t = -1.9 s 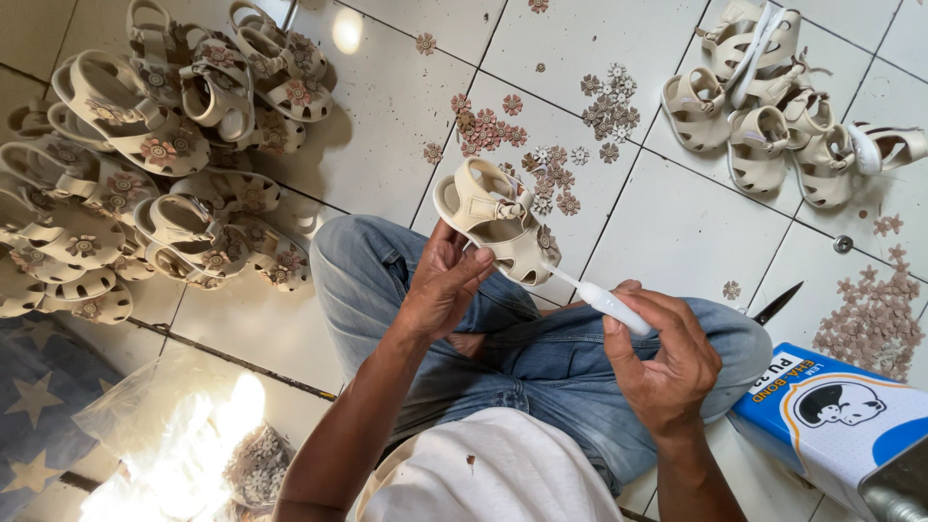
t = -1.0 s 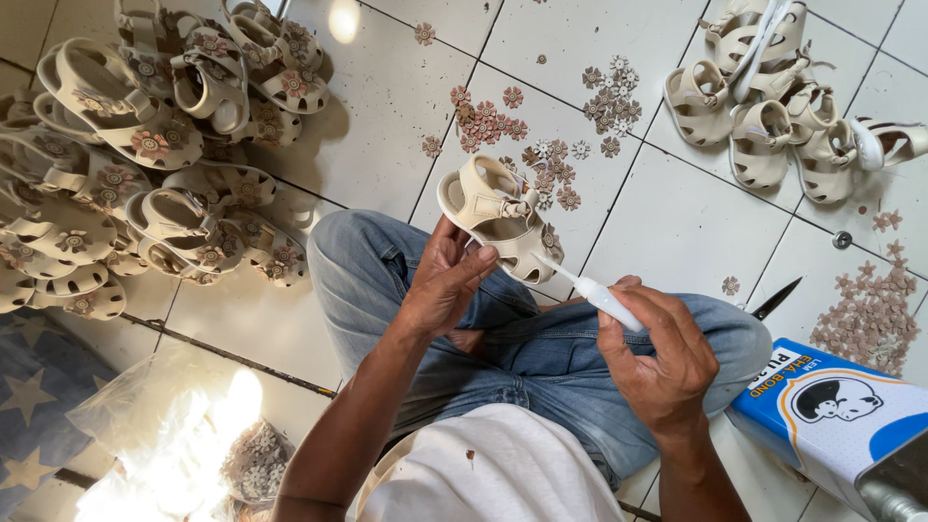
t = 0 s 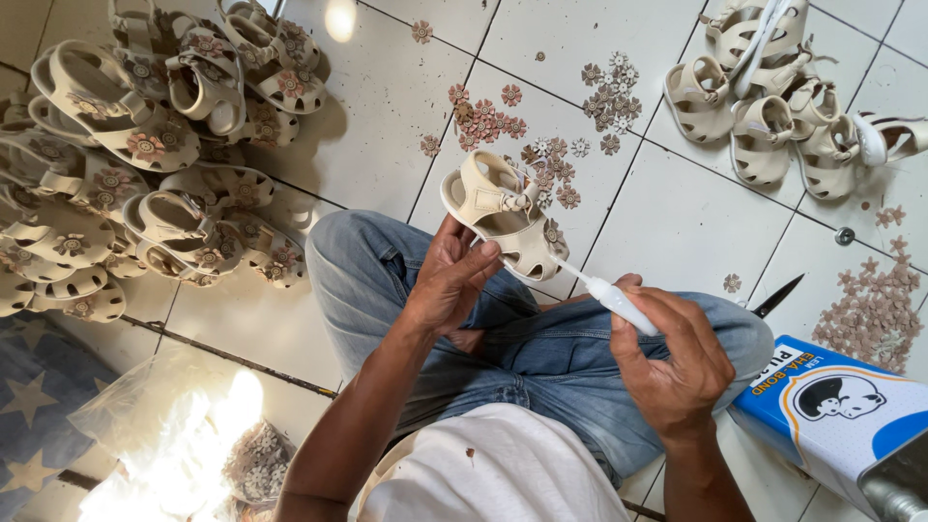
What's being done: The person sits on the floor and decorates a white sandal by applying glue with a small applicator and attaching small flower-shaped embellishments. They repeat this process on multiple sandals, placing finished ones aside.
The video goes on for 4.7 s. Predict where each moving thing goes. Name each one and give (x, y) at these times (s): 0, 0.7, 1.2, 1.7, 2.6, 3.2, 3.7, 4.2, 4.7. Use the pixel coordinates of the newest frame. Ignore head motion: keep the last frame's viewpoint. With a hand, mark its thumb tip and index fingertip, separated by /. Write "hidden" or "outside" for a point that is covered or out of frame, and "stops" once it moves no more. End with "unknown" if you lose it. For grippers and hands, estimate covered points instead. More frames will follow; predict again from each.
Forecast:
cream toddler sandal: (503, 215) (505, 214) (506, 218) (505, 219) (471, 193) (465, 189) (448, 191) (455, 190) (430, 202)
small white glue applicator bottle: (616, 303) (609, 301) (608, 299) (607, 303) (669, 172) (662, 169) stops
left hand: (494, 246)/(485, 195) (497, 246)/(488, 195) (498, 250)/(488, 197) (496, 252)/(487, 198) (462, 218)/(452, 174) (459, 208)/(451, 170) (442, 214)/(436, 175) (447, 211)/(439, 175) (420, 226)/(415, 185)
right hand: (620, 308)/(635, 289) (610, 307)/(625, 286) (611, 307)/(627, 286) (611, 309)/(626, 290) (658, 167)/(677, 165) (645, 187)/(656, 189) (609, 150)/(631, 137) (606, 157)/(609, 156) (599, 171)/(607, 161)

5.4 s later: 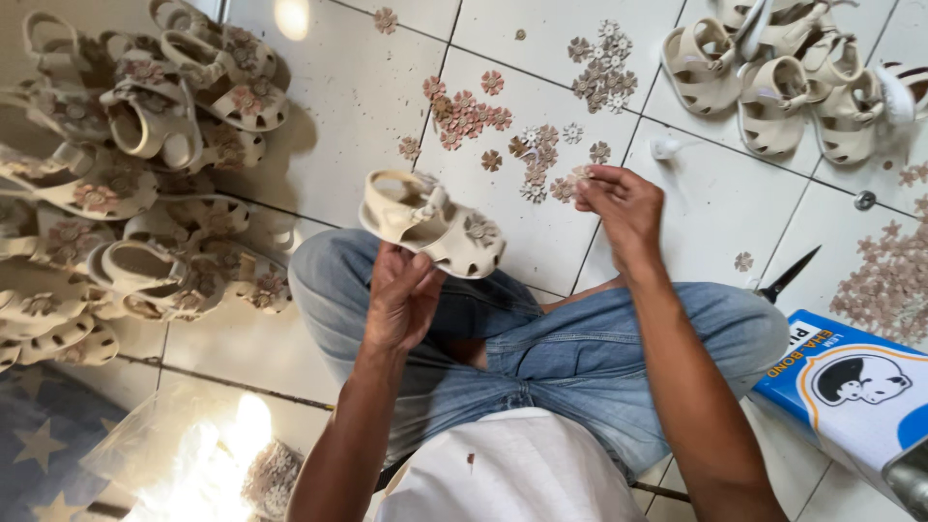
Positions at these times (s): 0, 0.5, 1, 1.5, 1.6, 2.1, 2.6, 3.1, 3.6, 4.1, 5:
cream toddler sandal: (432, 225) (450, 232) (450, 240) (457, 241) (457, 242) (468, 245) (502, 265) (533, 294) (533, 305) (537, 311) (527, 283)
pink flower embellishment: (580, 177) (489, 278) (493, 281) (500, 280) (500, 280) (504, 282) (500, 306) (516, 328) (509, 344) (510, 334) (512, 315)
left hand: (425, 257)/(415, 203) (449, 272)/(433, 214) (450, 283)/(429, 216) (457, 285)/(436, 218) (458, 284)/(437, 217) (472, 289)/(449, 225) (469, 263)/(496, 230) (506, 267)/(534, 240) (518, 289)/(535, 257) (522, 293)/(537, 264) (488, 247)/(533, 257)
right hand: (587, 186)/(593, 174) (502, 285)/(509, 274) (503, 283)/(513, 278) (510, 279)/(519, 276) (510, 278)/(519, 275) (514, 276)/(531, 290) (573, 299)/(590, 258) (523, 340)/(527, 319) (514, 348)/(516, 334) (510, 350)/(514, 342) (530, 340)/(532, 325)

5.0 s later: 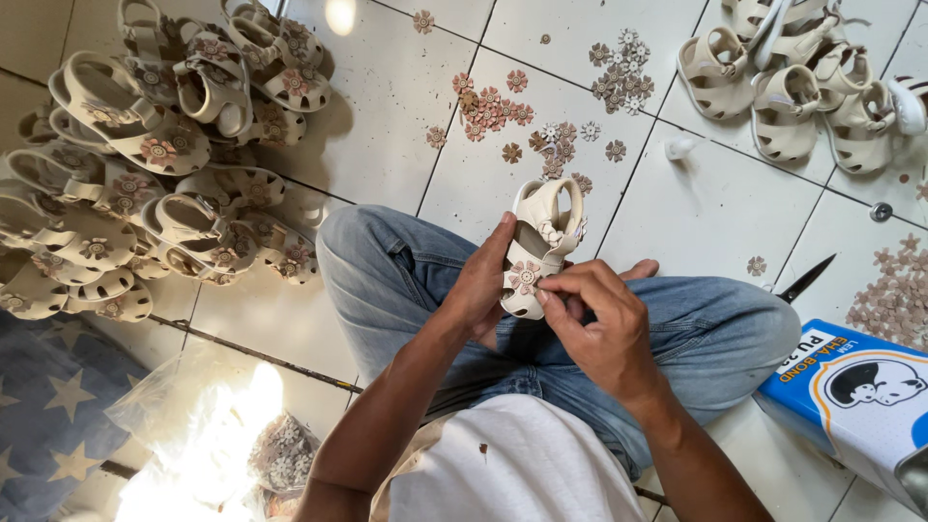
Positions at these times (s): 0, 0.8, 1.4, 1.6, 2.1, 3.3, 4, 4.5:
cream toddler sandal: (541, 246) (542, 244) (530, 231) (528, 228) (516, 232) (506, 197) (520, 210) (520, 216)
small white glue applicator bottle: (677, 149) (677, 149) (677, 149) (677, 149) (677, 149) (684, 150) (595, 249) (595, 267)
pink flower embellishment: (525, 277) (528, 274) (509, 267) (512, 262) (495, 266) (486, 231) (508, 245) (507, 253)
left hand: (505, 215)/(548, 231) (505, 216)/(541, 230) (491, 209)/(551, 211) (487, 205)/(551, 207) (478, 209)/(538, 211) (467, 173)/(522, 180) (480, 192)/(528, 185) (480, 199)/(526, 191)
right hand: (541, 295)/(543, 279) (544, 286)/(551, 276) (581, 287)/(583, 271) (577, 289)/(577, 273) (570, 285)/(571, 265) (661, 142)/(684, 139) (598, 260)/(580, 244) (598, 279)/(584, 258)

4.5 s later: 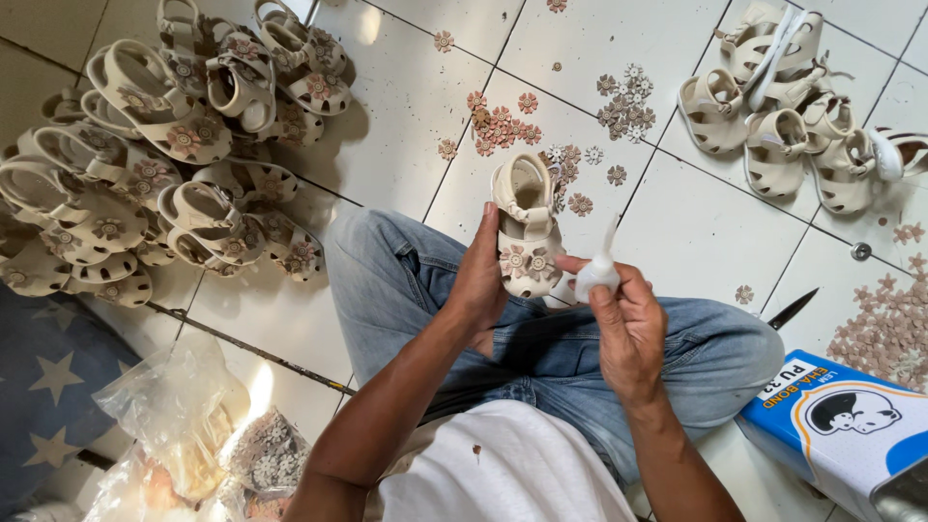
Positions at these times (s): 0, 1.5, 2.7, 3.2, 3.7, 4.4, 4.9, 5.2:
small white glue applicator bottle: (597, 276) (634, 311) (628, 309) (611, 306) (603, 306) (596, 307) stops
pink flower embellishment: (512, 261) (486, 256) (489, 258) (487, 259) (487, 261) (489, 264) (494, 268) (494, 271)
left hand: (490, 207)/(533, 204) (473, 197)/(530, 199) (473, 196)/(532, 196) (472, 198)/(523, 191) (474, 201)/(522, 192) (477, 206)/(524, 195) (482, 209)/(525, 198) (484, 213)/(526, 204)
right hand: (600, 288)/(587, 268) (636, 323)/(643, 297) (631, 318)/(643, 295) (618, 315)/(630, 295) (612, 314)/(625, 292) (605, 316)/(620, 294) (607, 323)/(621, 298) (604, 326)/(615, 301)

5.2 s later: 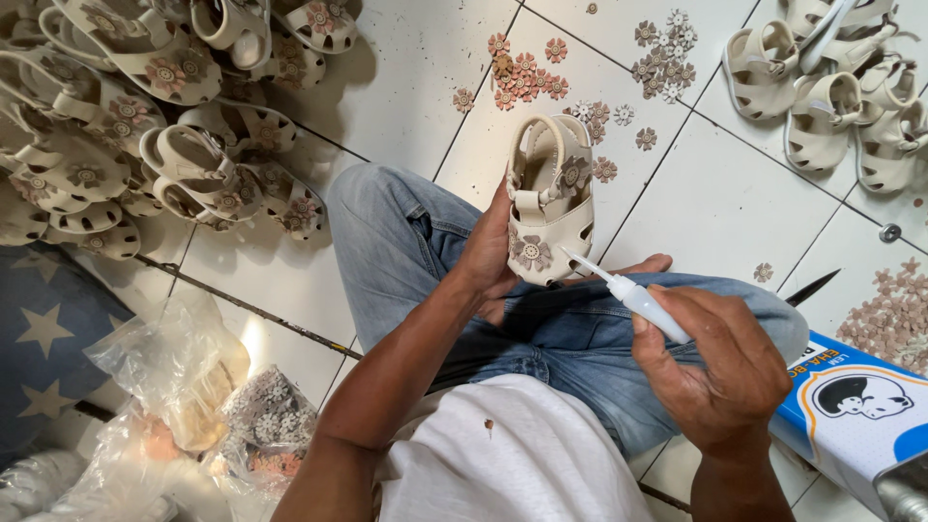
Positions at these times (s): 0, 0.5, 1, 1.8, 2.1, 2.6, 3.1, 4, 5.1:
cream toddler sandal: (550, 199) (552, 197) (553, 198) (557, 198) (554, 196) (557, 199) (552, 200) (538, 200) (476, 181)
small white glue applicator bottle: (645, 307) (660, 311) (648, 309) (650, 307) (655, 309) (653, 307) (662, 313) (664, 308) (702, 160)
left hand: (507, 177)/(552, 168) (509, 179)/(556, 174) (510, 179)/(557, 176) (512, 178)/(560, 174) (511, 178)/(560, 174) (514, 181)/(560, 176) (510, 183)/(558, 176) (508, 182)/(557, 179) (451, 168)/(493, 164)
right hand: (642, 314)/(660, 289) (657, 316)/(681, 295) (647, 315)/(670, 295) (650, 315)/(671, 294) (656, 314)/(678, 296) (653, 310)/(675, 292) (654, 310)/(676, 298) (655, 318)/(677, 298) (683, 173)/(707, 168)

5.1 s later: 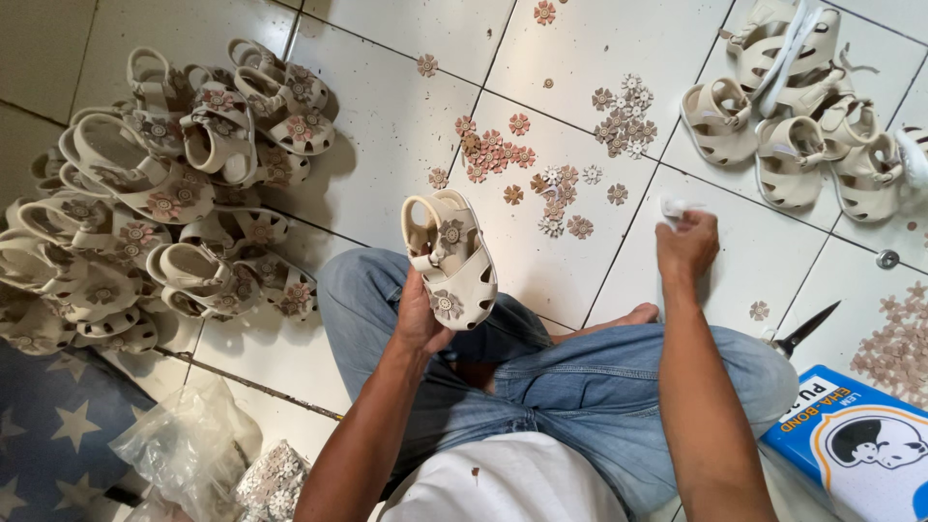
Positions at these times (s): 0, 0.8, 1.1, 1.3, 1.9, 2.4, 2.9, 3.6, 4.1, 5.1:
cream toddler sandal: (450, 261) (432, 253) (434, 261) (428, 258) (477, 257) (498, 282) (509, 287) (511, 295) (513, 296) (538, 357)
pink flower embellishment: hidden hidden hidden hidden hidden hidden (486, 330) (487, 332) (489, 335) (501, 372)
pink flower embellishment: hidden hidden hidden (523, 167) (540, 280) (544, 338) (533, 342) (532, 345) (533, 343) (535, 400)
left hand: (425, 252)/(464, 243) (406, 243)/(445, 233) (409, 252)/(449, 241) (402, 250)/(440, 236) (445, 245)/(492, 235) (461, 267)/(519, 266) (464, 267)/(526, 264) (466, 270)/(528, 266) (468, 273)/(527, 267) (531, 311)/(553, 346)
right hand: (659, 223)/(682, 216) (532, 170)/(535, 168) (514, 177)/(529, 154) (512, 170)/(522, 167) (556, 283)/(547, 275) (559, 343)/(552, 335) (548, 346)/(541, 341) (542, 346)/(543, 345) (541, 344)/(544, 346) (540, 419)/(533, 390)

